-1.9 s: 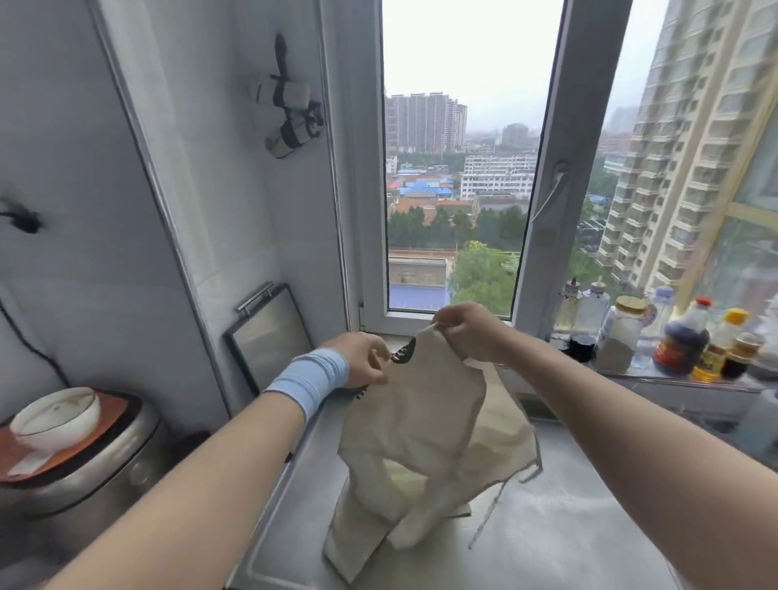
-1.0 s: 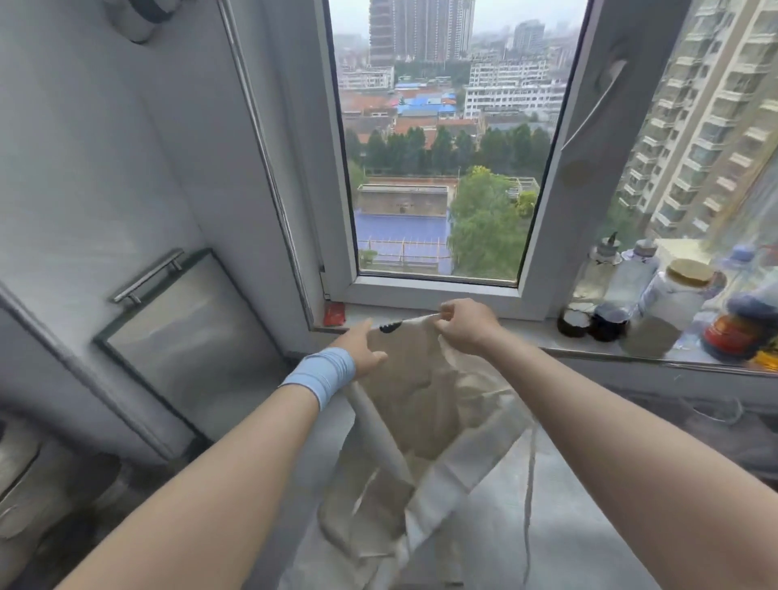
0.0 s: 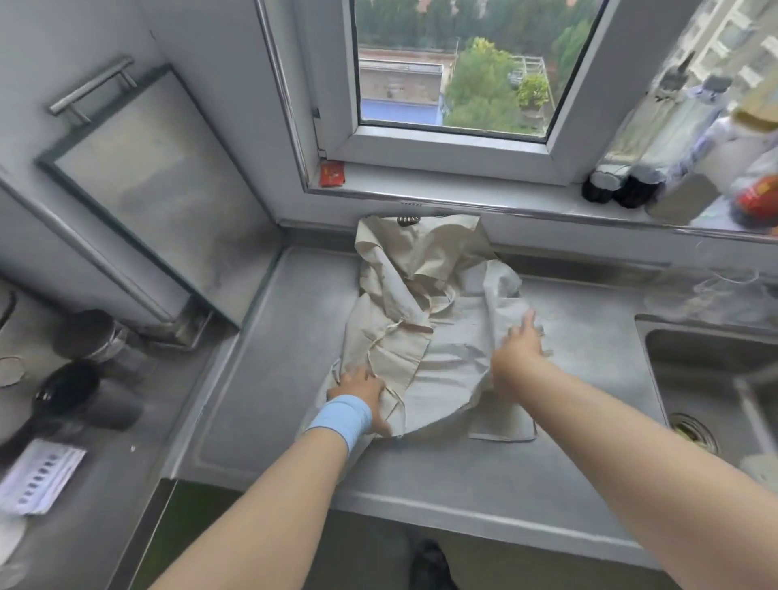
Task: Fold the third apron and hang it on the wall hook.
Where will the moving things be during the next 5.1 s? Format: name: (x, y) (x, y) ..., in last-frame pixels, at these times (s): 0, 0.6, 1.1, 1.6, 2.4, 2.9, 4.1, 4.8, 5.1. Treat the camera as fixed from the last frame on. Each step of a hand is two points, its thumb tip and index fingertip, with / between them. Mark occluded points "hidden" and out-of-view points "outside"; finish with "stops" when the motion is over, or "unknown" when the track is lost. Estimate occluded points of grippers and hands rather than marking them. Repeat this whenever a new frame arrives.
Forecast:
beige cooking apron: (425, 341) (438, 350) (432, 394) (418, 404) (431, 370) (423, 351) (412, 326) (403, 295) (409, 338)
left hand: (391, 437)/(381, 391) (353, 403)/(366, 392) (273, 436)/(263, 427) (341, 348)/(357, 346) (414, 298)/(417, 269) (365, 274)/(383, 257) (360, 170)/(362, 178) (348, 178)/(360, 177) (319, 270)/(335, 273)
right hand: (503, 384)/(511, 356) (431, 433)/(428, 428) (464, 478)/(468, 458) (434, 353)/(426, 347) (436, 244)/(420, 222) (421, 262)/(435, 243) (431, 184)/(430, 188) (408, 182)/(391, 174) (364, 276)/(352, 278)

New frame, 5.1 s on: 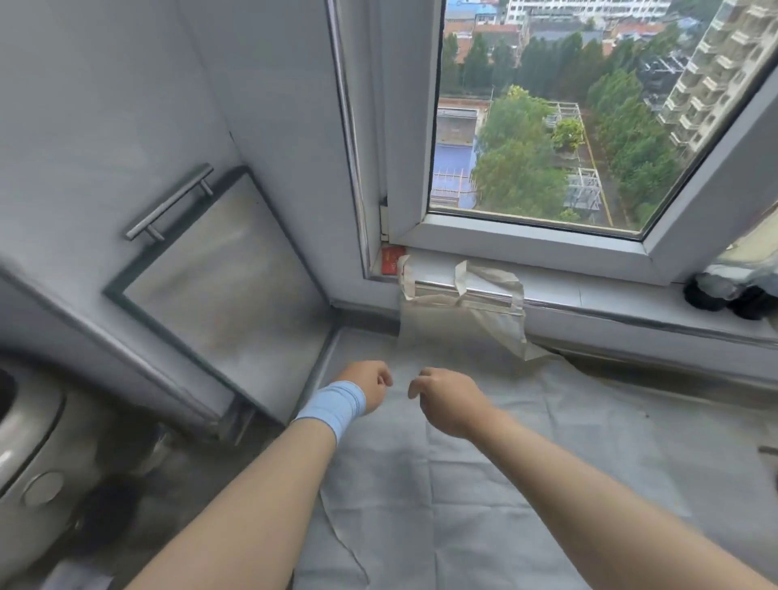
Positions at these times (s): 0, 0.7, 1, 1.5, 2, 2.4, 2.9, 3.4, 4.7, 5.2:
beige cooking apron: (480, 480) (487, 561) (496, 576) (489, 569) (476, 588) outside outside (558, 581) (524, 482) (516, 463)
left hand: (375, 382)/(392, 386) outside outside (313, 582)/(300, 581) outside outside/(373, 550) outside (475, 492)/(488, 483) (489, 337)/(494, 333) (488, 294)/(484, 281)
right hand: (426, 394)/(411, 393) outside outside/(404, 582) outside/(412, 572) outside outside outside (576, 501)/(561, 507) (537, 316)/(522, 316) (512, 297)/(509, 286)

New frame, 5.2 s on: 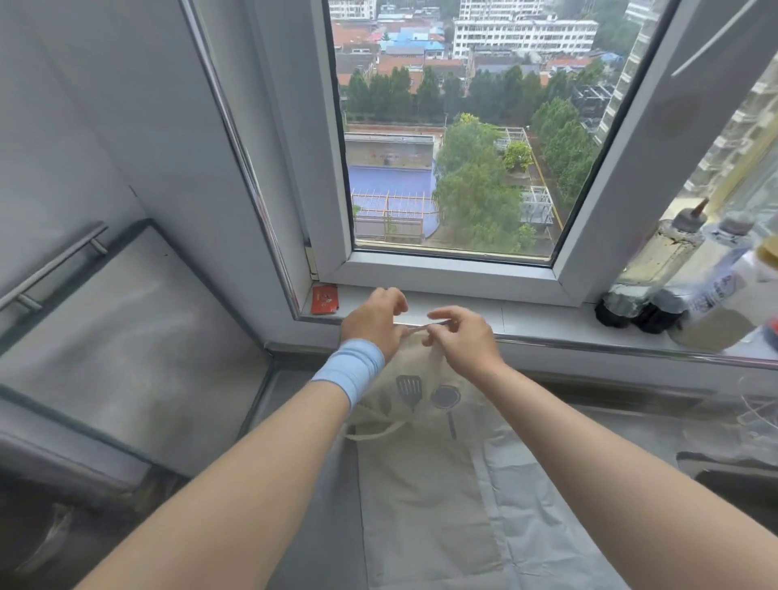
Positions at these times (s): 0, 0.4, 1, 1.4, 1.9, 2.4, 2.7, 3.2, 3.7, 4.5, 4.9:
beige cooking apron: (462, 487) (456, 469) (445, 468) (435, 466) (449, 510) (449, 510) (437, 490) (432, 500) (452, 510) (418, 551) (429, 576)
left hand: (407, 324)/(403, 312) (441, 352)/(420, 336) (349, 267)/(367, 250) (350, 353)/(360, 360) (362, 408)/(372, 376) (462, 476)/(463, 461) outside/(496, 536) outside/(512, 577) outside outside (439, 539)/(454, 510)
right hand: (431, 325)/(429, 314) (434, 289)/(417, 257) (418, 312)/(405, 288) (400, 370)/(387, 346) (402, 418)/(390, 378) (504, 481)/(488, 447) (603, 569)/(602, 527) outside outside outside (460, 539)/(461, 531)

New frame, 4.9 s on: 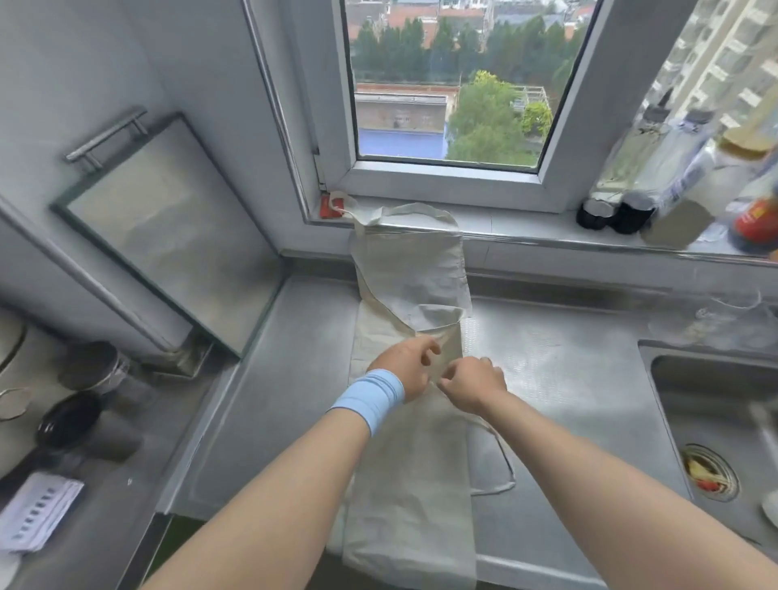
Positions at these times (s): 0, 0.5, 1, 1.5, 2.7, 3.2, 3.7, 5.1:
beige cooking apron: (416, 408) (412, 377) (397, 357) (389, 360) (416, 349) (423, 356) (417, 391) (409, 421)
left hand: (423, 370)/(437, 352) (385, 380)/(398, 352) (369, 330)/(369, 319) (290, 280)/(286, 283) (454, 284)/(447, 287) (425, 283)/(429, 278) (406, 374)/(404, 343) (374, 565)/(342, 553)
right hand: (441, 379)/(443, 379) (404, 382)/(421, 365) (357, 313)/(361, 316) (354, 293)/(355, 285) (444, 301)/(439, 297) (465, 298)/(461, 296) (427, 368)/(424, 338) outside/(397, 544)

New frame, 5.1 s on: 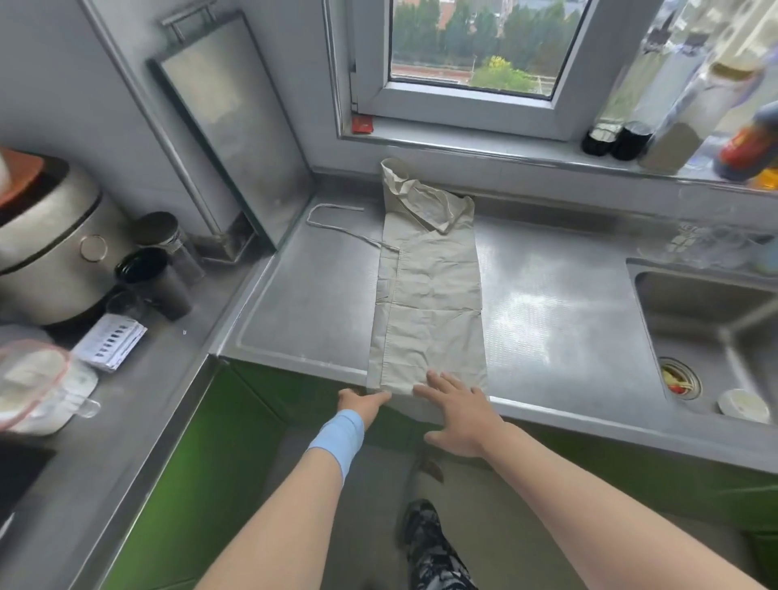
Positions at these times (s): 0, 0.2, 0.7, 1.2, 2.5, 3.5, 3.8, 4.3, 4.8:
beige cooking apron: (428, 292) (431, 306) (425, 297) (434, 304) (437, 268) (425, 278) (423, 258) (434, 269) (434, 276)
left hand: (395, 393)/(366, 396) (399, 400)/(394, 399) (396, 358)/(359, 337) (393, 302)/(398, 306) (405, 203)/(412, 182) (338, 242)/(348, 243) (383, 205)/(387, 198) (401, 198)/(403, 195) (405, 256)/(400, 246)
right hand: (427, 435)/(414, 382) (427, 445)/(416, 386) (451, 388)/(446, 399) (473, 299)/(478, 299) (460, 188)/(468, 181) (409, 255)/(399, 241) (377, 223)/(377, 228) (439, 218)/(438, 224) (429, 210)/(427, 213)

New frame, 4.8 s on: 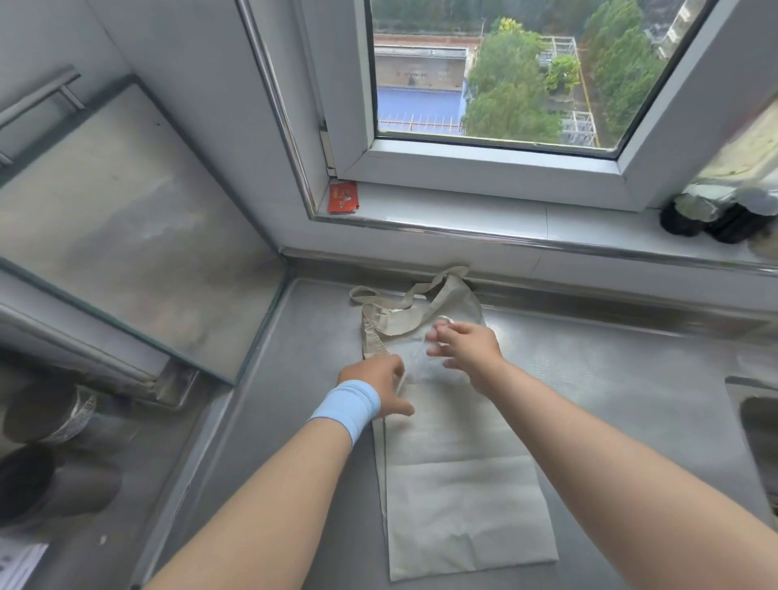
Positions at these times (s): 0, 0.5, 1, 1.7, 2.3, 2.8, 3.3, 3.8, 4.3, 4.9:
beige cooking apron: (450, 432) (452, 434) (449, 439) (444, 437) (452, 522) (451, 479) (446, 451) (446, 435) (442, 435) (443, 428)
left hand: (407, 403)/(400, 379) (384, 384)/(389, 378) (401, 377)/(399, 381) (431, 508)/(428, 491) (411, 587)/(399, 578) (406, 454)/(406, 450) (391, 390)/(416, 377) (367, 347)/(390, 340) (386, 360)/(387, 362) (416, 375)/(423, 373)
right hand: (438, 331)/(436, 330) (441, 399)/(432, 389) (435, 389)/(424, 382) (480, 579)/(481, 521) outside (519, 462)/(510, 461) (476, 369)/(472, 377) (483, 383)/(474, 376) (498, 371)/(497, 360) (503, 377)/(498, 376)

